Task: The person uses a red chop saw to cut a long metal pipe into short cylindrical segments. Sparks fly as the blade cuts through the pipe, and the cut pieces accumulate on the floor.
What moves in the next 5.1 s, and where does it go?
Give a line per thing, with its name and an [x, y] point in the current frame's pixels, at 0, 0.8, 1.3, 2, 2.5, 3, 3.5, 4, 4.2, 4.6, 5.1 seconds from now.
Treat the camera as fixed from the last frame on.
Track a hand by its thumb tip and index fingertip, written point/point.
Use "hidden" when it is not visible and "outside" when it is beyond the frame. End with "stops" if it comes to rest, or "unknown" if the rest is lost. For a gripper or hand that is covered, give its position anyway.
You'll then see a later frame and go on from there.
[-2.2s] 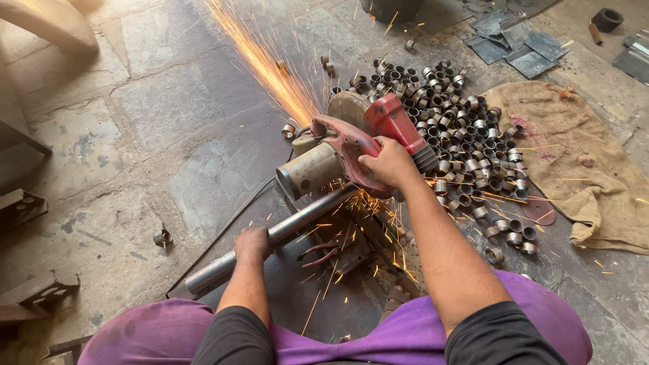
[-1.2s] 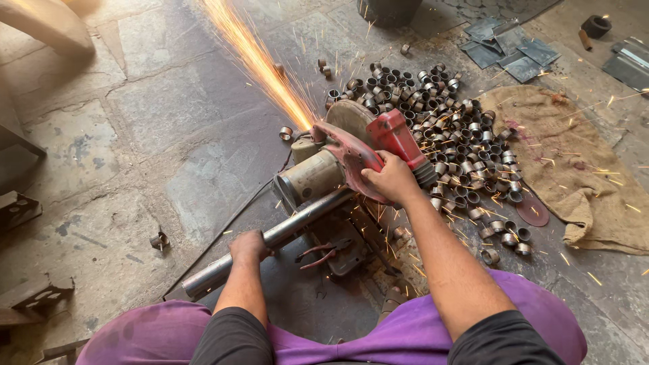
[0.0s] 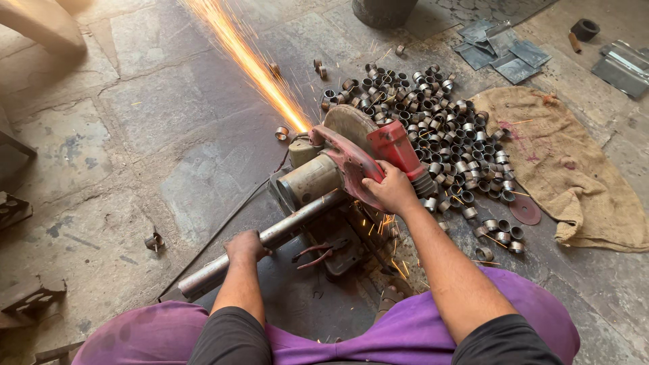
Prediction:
red chop saw: [353, 166] [350, 152] [337, 133] [334, 133] [332, 135] [336, 142] [339, 147] [343, 147] stops
long metal pipe: [264, 242] [266, 238] [269, 238] [273, 237] stops
left hand: [270, 254]/[257, 240] [258, 252]/[257, 240] [249, 256]/[252, 237] [266, 255]/[258, 234] [270, 253]/[262, 236] stops
right hand: [364, 182]/[373, 164] [362, 166]/[367, 152] [340, 129]/[344, 123] [337, 128]/[343, 122] [336, 131]/[342, 121] [342, 140]/[347, 135] [344, 147]/[349, 140] [348, 146]/[354, 140] [349, 147]/[355, 140] stops

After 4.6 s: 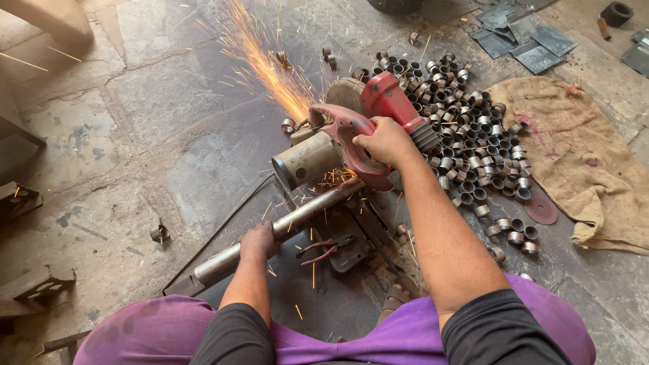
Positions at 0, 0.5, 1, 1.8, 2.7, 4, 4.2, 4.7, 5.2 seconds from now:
red chop saw: [350, 141] [351, 142] [353, 145] [356, 149] [357, 156] [359, 161] [360, 161] [361, 162] [347, 135]
right hand: [356, 141]/[362, 133] [358, 144]/[363, 136] [361, 147]/[368, 143] [363, 157]/[371, 145] [368, 166]/[377, 150] [373, 177]/[383, 159] [374, 178]/[381, 161] [376, 179]/[384, 162] [359, 139]/[362, 132]

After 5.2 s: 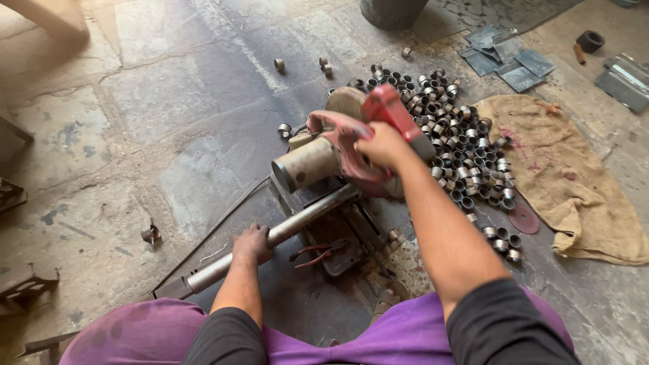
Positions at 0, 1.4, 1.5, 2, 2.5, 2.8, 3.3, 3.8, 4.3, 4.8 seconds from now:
red chop saw: [347, 143] [331, 116] [331, 115] [332, 116] [332, 118] [335, 125] [337, 136] [340, 144] stops
long metal pipe: [273, 237] [294, 209] [290, 212] [257, 230] [278, 226] [281, 226] [278, 227] stops
left hand: [268, 250]/[266, 233] [300, 207]/[302, 195] [296, 216]/[297, 198] [242, 245]/[248, 222] [278, 243]/[270, 222] [278, 239]/[269, 221] stops
right hand: [358, 148]/[361, 142] [323, 97]/[338, 96] [323, 97]/[336, 94] [322, 95]/[334, 93] [331, 105]/[336, 105] [339, 114]/[344, 117] [342, 139]/[347, 135] [344, 148]/[351, 140] [349, 148]/[353, 139] [352, 149]/[356, 140]

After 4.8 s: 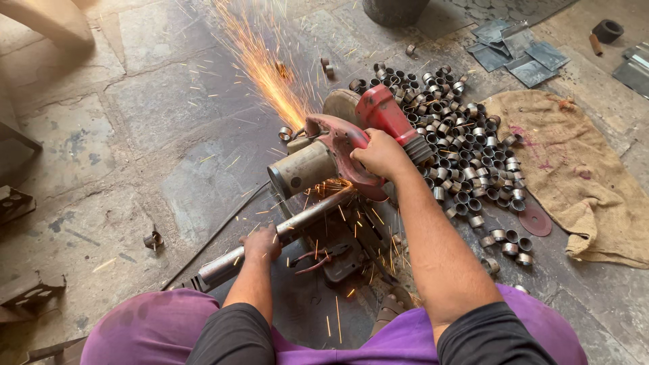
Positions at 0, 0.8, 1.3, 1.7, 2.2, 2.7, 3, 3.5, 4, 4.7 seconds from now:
red chop saw: [346, 150] [349, 153] [351, 155] [352, 157] [353, 160] [353, 162] [354, 163] [354, 166] stops
right hand: [355, 156]/[359, 146] [358, 163]/[362, 150] [361, 167]/[364, 150] [362, 169]/[365, 153] [363, 172]/[366, 158] [364, 178]/[368, 161] [365, 182]/[369, 165] [367, 186]/[371, 168] [368, 189]/[374, 170] [370, 193]/[377, 174]

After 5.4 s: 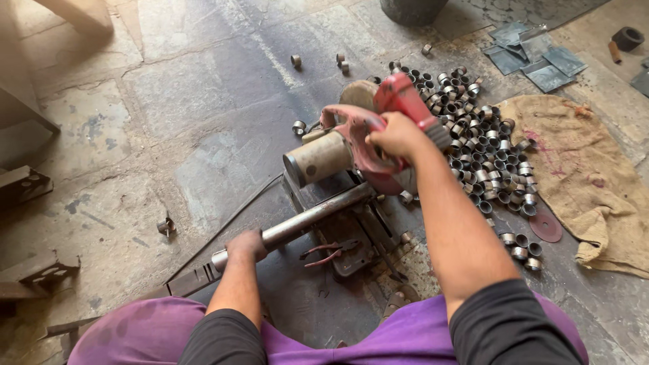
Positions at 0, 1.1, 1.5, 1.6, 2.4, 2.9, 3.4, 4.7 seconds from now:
red chop saw: [361, 141] [360, 143] [362, 145] [363, 144] [363, 147] [365, 148] [364, 150] [366, 158]
left hand: [260, 251]/[260, 234] [276, 250]/[268, 226] [271, 244]/[267, 225] [275, 251]/[267, 227] [274, 251]/[268, 228] [271, 247]/[268, 227] [271, 246]/[267, 226] [276, 248]/[267, 220]
right hand: [368, 142]/[372, 134] [367, 145]/[371, 138] [367, 146]/[371, 139] [367, 146]/[372, 139] [370, 150]/[376, 144] [372, 153]/[379, 148] [374, 157]/[380, 148] [377, 172]/[385, 155]

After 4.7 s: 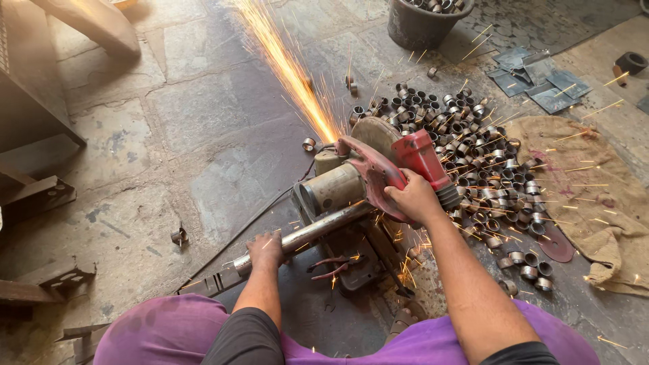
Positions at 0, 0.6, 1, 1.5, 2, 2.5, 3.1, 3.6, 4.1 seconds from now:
red chop saw: [376, 176] [378, 178] [377, 180] [379, 180] [375, 171] [368, 152] [358, 134] stops
long metal pipe: [302, 237] [302, 237] [302, 238] [302, 237] [306, 239] [311, 237] [289, 235] [313, 220] [301, 223]
left hand: [287, 263]/[278, 236] [289, 262]/[278, 241] [289, 262]/[279, 242] [289, 261]/[280, 241] [276, 263]/[276, 247] [277, 256]/[273, 238] [264, 262]/[254, 241] [297, 245]/[291, 226] [269, 250]/[269, 229]
right hand: [387, 190]/[395, 173] [389, 195]/[397, 179] [389, 198]/[398, 180] [390, 199]/[399, 183] [386, 179]/[388, 168] [372, 148]/[375, 143] [358, 124]/[365, 123] [359, 122]/[367, 121] [360, 123]/[370, 122]

